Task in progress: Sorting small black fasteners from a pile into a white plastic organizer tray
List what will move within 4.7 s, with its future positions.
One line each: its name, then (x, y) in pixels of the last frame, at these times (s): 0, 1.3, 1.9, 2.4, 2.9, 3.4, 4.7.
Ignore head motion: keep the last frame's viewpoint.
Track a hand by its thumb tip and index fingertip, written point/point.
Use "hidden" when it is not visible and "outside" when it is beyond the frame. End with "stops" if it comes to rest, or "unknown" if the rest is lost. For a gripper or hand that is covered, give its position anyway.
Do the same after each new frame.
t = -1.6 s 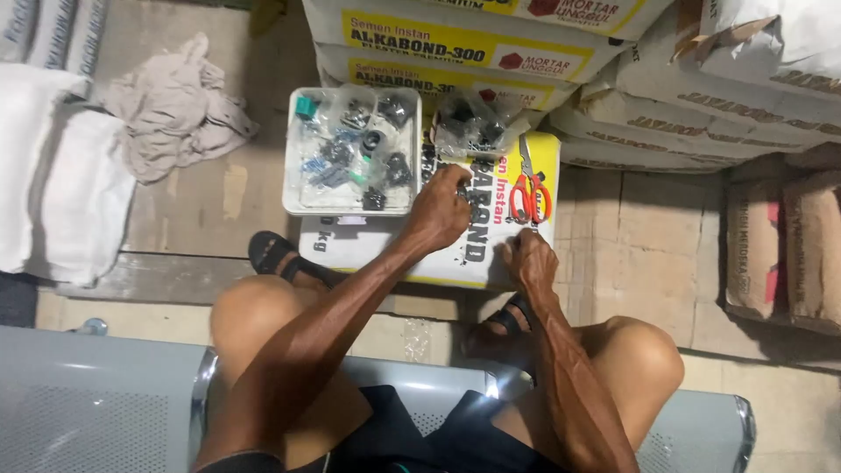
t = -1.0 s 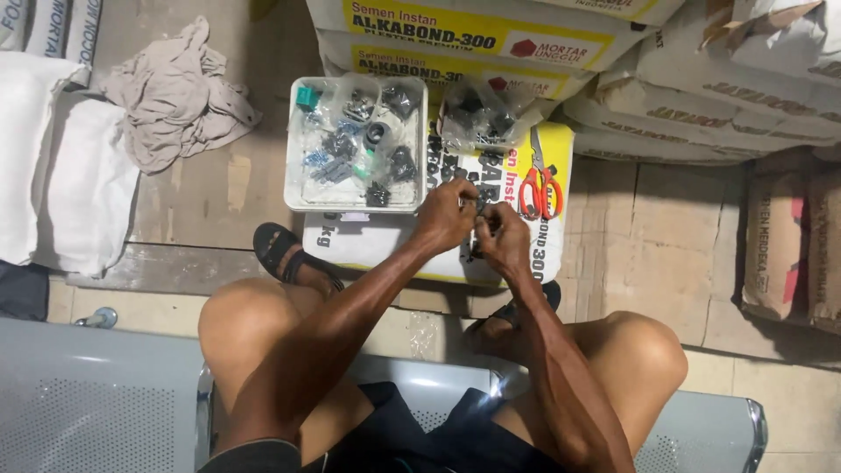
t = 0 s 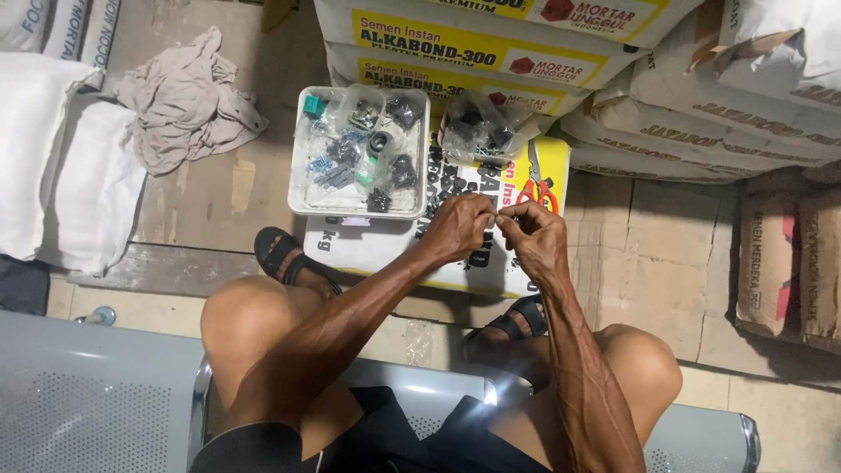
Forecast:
small screw with black washer: hidden hidden (508, 213) (515, 196) (518, 205) (519, 215) (521, 223)
left hand: (487, 218)/(489, 223) (470, 243)/(468, 245) (501, 223)/(505, 216) (512, 200)/(513, 198) (514, 201)/(514, 201) (512, 207)/(510, 209) (506, 220)/(513, 217)
right hand: (497, 222)/(499, 217) (518, 228)/(514, 220) (515, 220)/(514, 212) (521, 200)/(522, 187) (517, 208)/(518, 203) (519, 224)/(526, 216) (530, 232)/(536, 233)

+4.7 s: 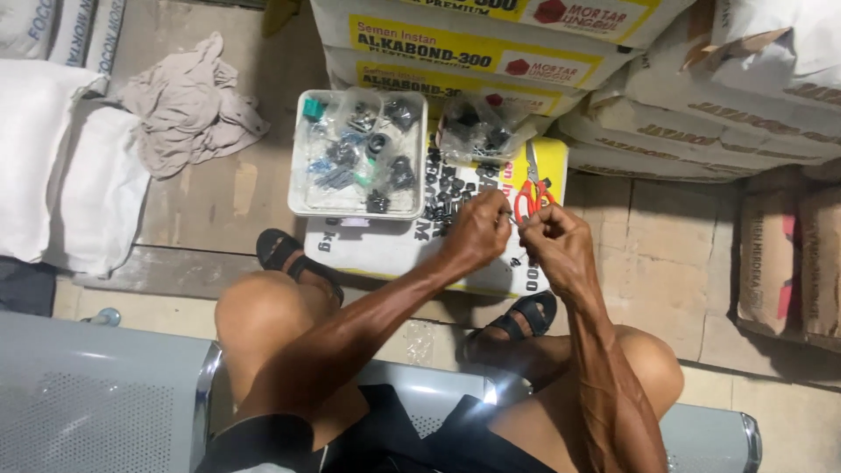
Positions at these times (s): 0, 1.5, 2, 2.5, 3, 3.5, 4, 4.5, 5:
small screw with black washer: hidden hidden hidden hidden hidden (497, 214) (502, 243) hidden hidden
left hand: (501, 218)/(507, 215) (488, 221)/(491, 220) (471, 236)/(474, 237) (486, 241)/(489, 236) (481, 221)/(484, 221) (492, 213)/(486, 207) (478, 233)/(475, 240) (460, 249)/(454, 257) (453, 215)/(458, 213)
right hand: (524, 229)/(530, 230) (505, 226)/(505, 227) (512, 257)/(511, 262) (512, 251)/(511, 248) (505, 228)/(504, 228) (504, 226)/(506, 219) (505, 255)/(508, 248) (489, 228)/(496, 217) (476, 216)/(475, 207)

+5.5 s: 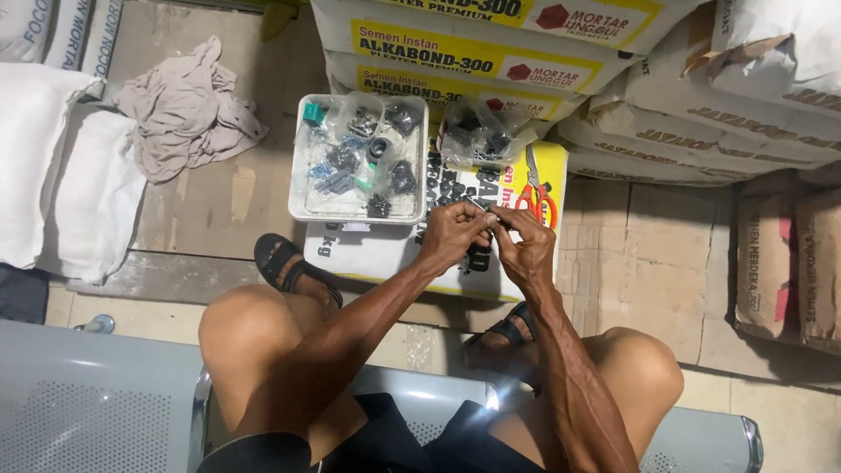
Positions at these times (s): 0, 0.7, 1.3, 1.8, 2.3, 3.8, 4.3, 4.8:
small screw with black washer: (488, 214) (495, 223) (525, 232) hidden hidden hidden hidden hidden
small screw with black washer: hidden hidden hidden hidden hidden (501, 216) (517, 227) (510, 228)
left hand: (489, 217)/(488, 217) (490, 217)/(493, 220) (475, 201)/(476, 204) (461, 228)/(461, 232) (455, 234)/(459, 235) (496, 208)/(496, 213) (512, 223)/(513, 225) (486, 228)/(484, 225)
right hand: (493, 221)/(491, 209) (497, 226)/(502, 225) (536, 243)/(531, 233) (492, 230)/(495, 222) (464, 240)/(466, 235) (501, 221)/(503, 211) (513, 238)/(518, 234) (522, 225)/(526, 218)

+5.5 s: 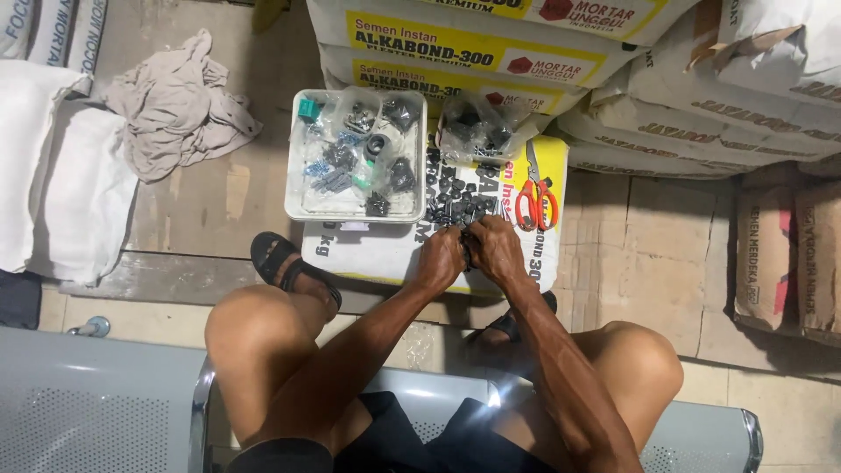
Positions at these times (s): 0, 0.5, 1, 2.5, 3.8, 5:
small screw with black washer: hidden (506, 219) (508, 216) (525, 216) (509, 215) hidden
left hand: (459, 246)/(459, 244) (498, 221)/(500, 219) (500, 213)/(503, 217) (515, 213)/(520, 215) (512, 219)/(510, 209) (503, 220)/(494, 217)
right hand: (469, 240)/(472, 239) (511, 223)/(510, 212) (514, 220)/(513, 207) (525, 224)/(529, 215) (516, 220)/(513, 219) (506, 224)/(507, 219)

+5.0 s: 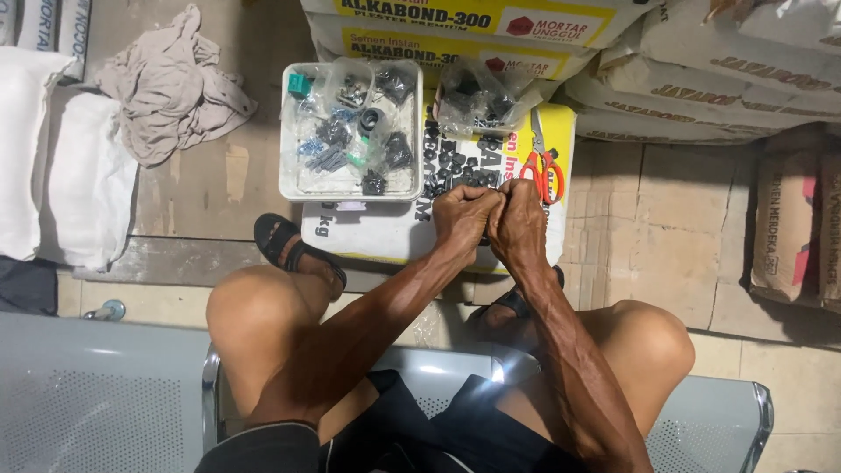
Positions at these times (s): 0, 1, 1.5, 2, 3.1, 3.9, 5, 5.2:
left hand: (500, 195)/(492, 192) (477, 211)/(472, 209) (459, 233)/(459, 237) (434, 222)/(439, 225) (474, 210)/(477, 211) (464, 209)/(467, 207) (460, 203)/(464, 200) (463, 195)/(466, 197)
right hand: (504, 199)/(504, 194) (481, 198)/(478, 199) (512, 193)/(513, 193) (442, 205)/(451, 193) (480, 218)/(485, 212) (503, 201)/(504, 195) (472, 214)/(475, 207) (475, 208)/(480, 196)

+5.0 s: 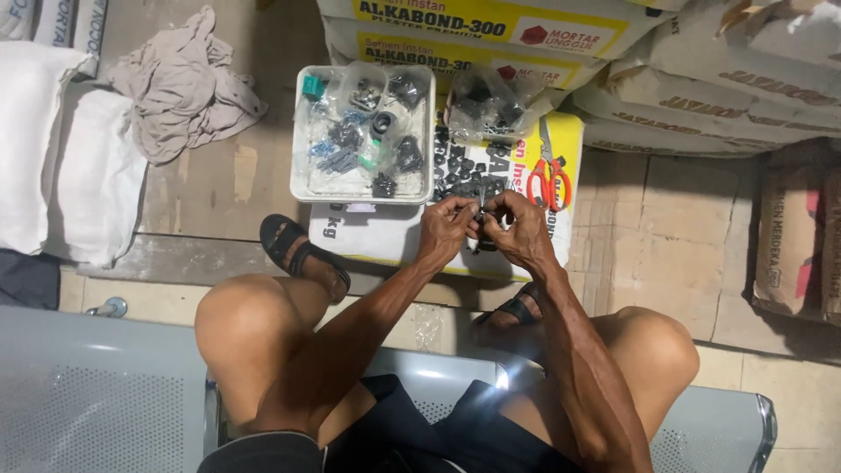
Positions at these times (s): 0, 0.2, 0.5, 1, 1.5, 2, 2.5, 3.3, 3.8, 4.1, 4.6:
small screw with black washer: (477, 217) (484, 208) (496, 206) hidden hidden hidden hidden hidden hidden hidden hidden
small screw with black washer: hidden hidden hidden hidden hidden hidden (493, 202) (503, 222) hidden hidden hidden
left hand: (473, 207)/(477, 204) (476, 199)/(479, 200) (487, 196)/(488, 199) (473, 215)/(477, 225) (442, 229)/(444, 232) (446, 225)/(448, 227) (487, 201)/(490, 199) (496, 207)/(498, 209) (457, 220)/(462, 216) (441, 225)/(447, 222) (449, 211)/(456, 217)
right hand: (484, 218)/(487, 210) (488, 211)/(494, 200) (496, 211)/(499, 205) (506, 209)/(511, 203) (462, 206)/(466, 196) (456, 203)/(456, 204) (502, 196)/(502, 188) (510, 233)/(511, 229) (505, 202)/(506, 203) (468, 209)/(472, 199) (470, 204)/(470, 199)

